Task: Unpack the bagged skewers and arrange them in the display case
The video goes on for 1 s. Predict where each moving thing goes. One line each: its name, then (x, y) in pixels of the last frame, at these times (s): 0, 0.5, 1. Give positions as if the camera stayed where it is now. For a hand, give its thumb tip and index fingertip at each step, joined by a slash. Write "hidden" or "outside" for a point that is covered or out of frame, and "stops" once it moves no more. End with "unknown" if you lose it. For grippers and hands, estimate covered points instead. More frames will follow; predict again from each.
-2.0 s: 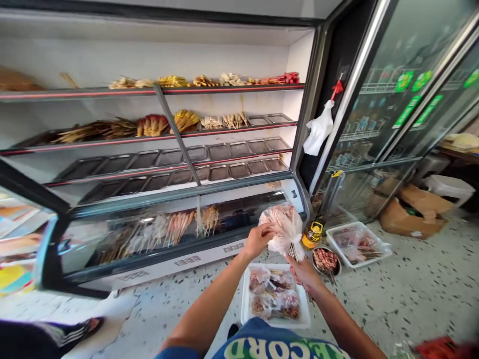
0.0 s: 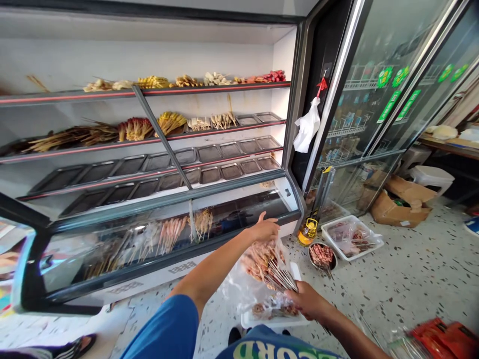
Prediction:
thin clear plastic bag: (243, 279) (243, 262) (260, 271)
large bunch of raw meat skewers: (267, 264) (281, 262) (290, 249)
left hand: (274, 234)/(275, 238) (244, 216)/(242, 221) (252, 273)/(258, 247)
right hand: (284, 292)/(287, 293) (296, 303)/(303, 306) (306, 292)/(312, 299)

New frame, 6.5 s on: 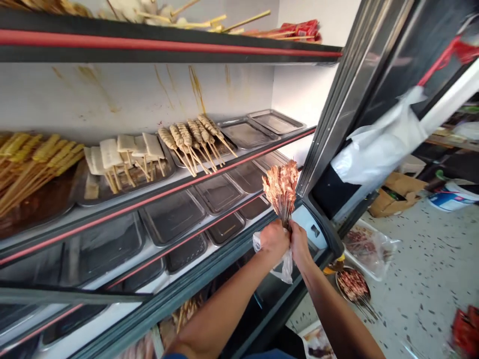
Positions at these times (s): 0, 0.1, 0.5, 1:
thin clear plastic bag: hidden (289, 286) (294, 303) (319, 279)
large bunch of raw meat skewers: (281, 191) (289, 205) (292, 224) (294, 215)
right hand: (289, 220)/(285, 227) (295, 234)/(292, 242) (299, 251)/(296, 262) (305, 236)/(304, 247)

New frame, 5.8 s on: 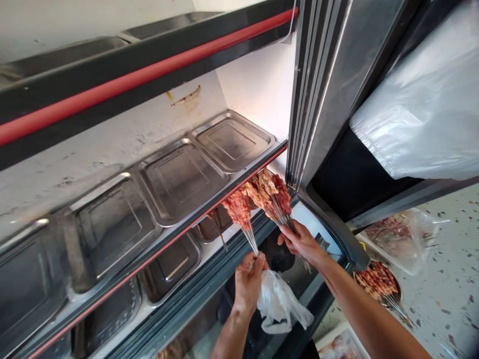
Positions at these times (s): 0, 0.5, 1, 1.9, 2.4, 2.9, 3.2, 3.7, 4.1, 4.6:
thin clear plastic bag: (280, 303) (265, 227) (270, 251) (287, 332) (292, 337) (277, 353) outside (281, 351) (274, 322) (252, 289)
large bunch of raw meat skewers: (271, 196) (300, 225) (298, 217) (270, 224) (271, 223) (275, 226) (289, 230) (298, 221) (259, 215) (230, 217)
small bunch of red meat skewers: (239, 211) (246, 191) (251, 186) stops
small bunch of pale meat skewers: hidden hidden hidden (253, 213) (251, 211) (246, 218) (253, 225) (244, 226) (223, 231) hidden
left hand: (263, 250)/(263, 265) (258, 203)/(260, 208) unknown
right hand: (278, 227)/(281, 230) (325, 269)/(324, 288) (320, 260)/(312, 278) (285, 263)/(279, 270) (282, 260)/(281, 271) (290, 264)/(291, 271) (307, 264)/(317, 280) (311, 255)/(311, 269) (265, 243)/(268, 263) (240, 231)/(243, 250)

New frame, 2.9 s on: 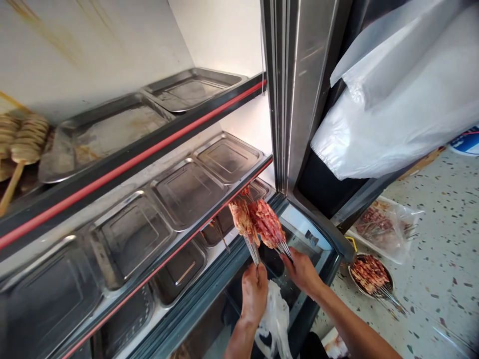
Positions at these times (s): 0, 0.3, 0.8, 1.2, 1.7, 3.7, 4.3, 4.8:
thin clear plastic bag: (275, 321) (276, 328) (277, 317) (271, 299) (253, 278) (249, 282) (253, 281) (238, 272)
large bunch of raw meat skewers: (268, 225) (279, 227) (285, 218) (255, 217) (231, 222) (225, 226) (229, 221) (251, 206)
small bunch of pale meat skewers: (243, 220) (250, 225) (243, 226) (225, 233) hidden hidden (216, 226) (216, 227)
left hand: (260, 264)/(265, 276) (264, 269)/(265, 285) (261, 262)/(264, 276) (255, 253)/(259, 260) (241, 243)/(241, 245) (239, 249)/(238, 248) (242, 247)/(243, 253) (222, 246)/(222, 242)
right hand: (282, 254)/(284, 261) (294, 252)/(304, 264) (295, 242)/(298, 256) (260, 238)/(264, 256) (240, 233)/(244, 250) (251, 188)/(253, 192) (241, 238)/(243, 232) (260, 231)/(264, 222)

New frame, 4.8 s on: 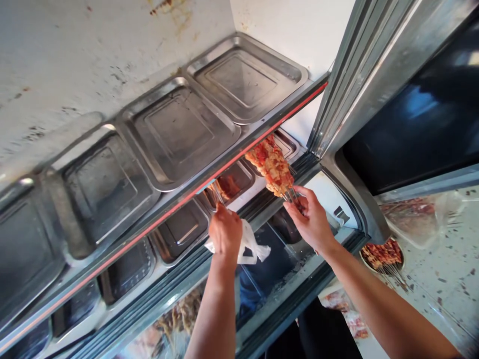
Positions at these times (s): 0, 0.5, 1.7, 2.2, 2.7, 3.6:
thin clear plastic bag: (249, 244) hidden hidden (252, 246) (287, 200) (227, 262)
large bunch of raw meat skewers: (272, 168) (274, 177) hidden (183, 220) stops
small bunch of pale meat skewers: (223, 188) hidden (230, 181) stops
right hand: (284, 203)/(290, 191) (286, 209)/(291, 196) (243, 195)/(243, 188) unknown

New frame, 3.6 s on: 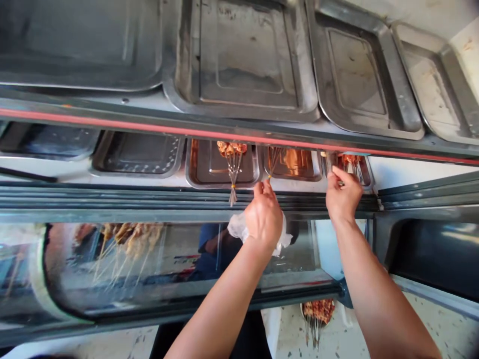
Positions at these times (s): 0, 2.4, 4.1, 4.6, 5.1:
right hand: (330, 171)/(329, 168) (243, 227)/(246, 223) unknown

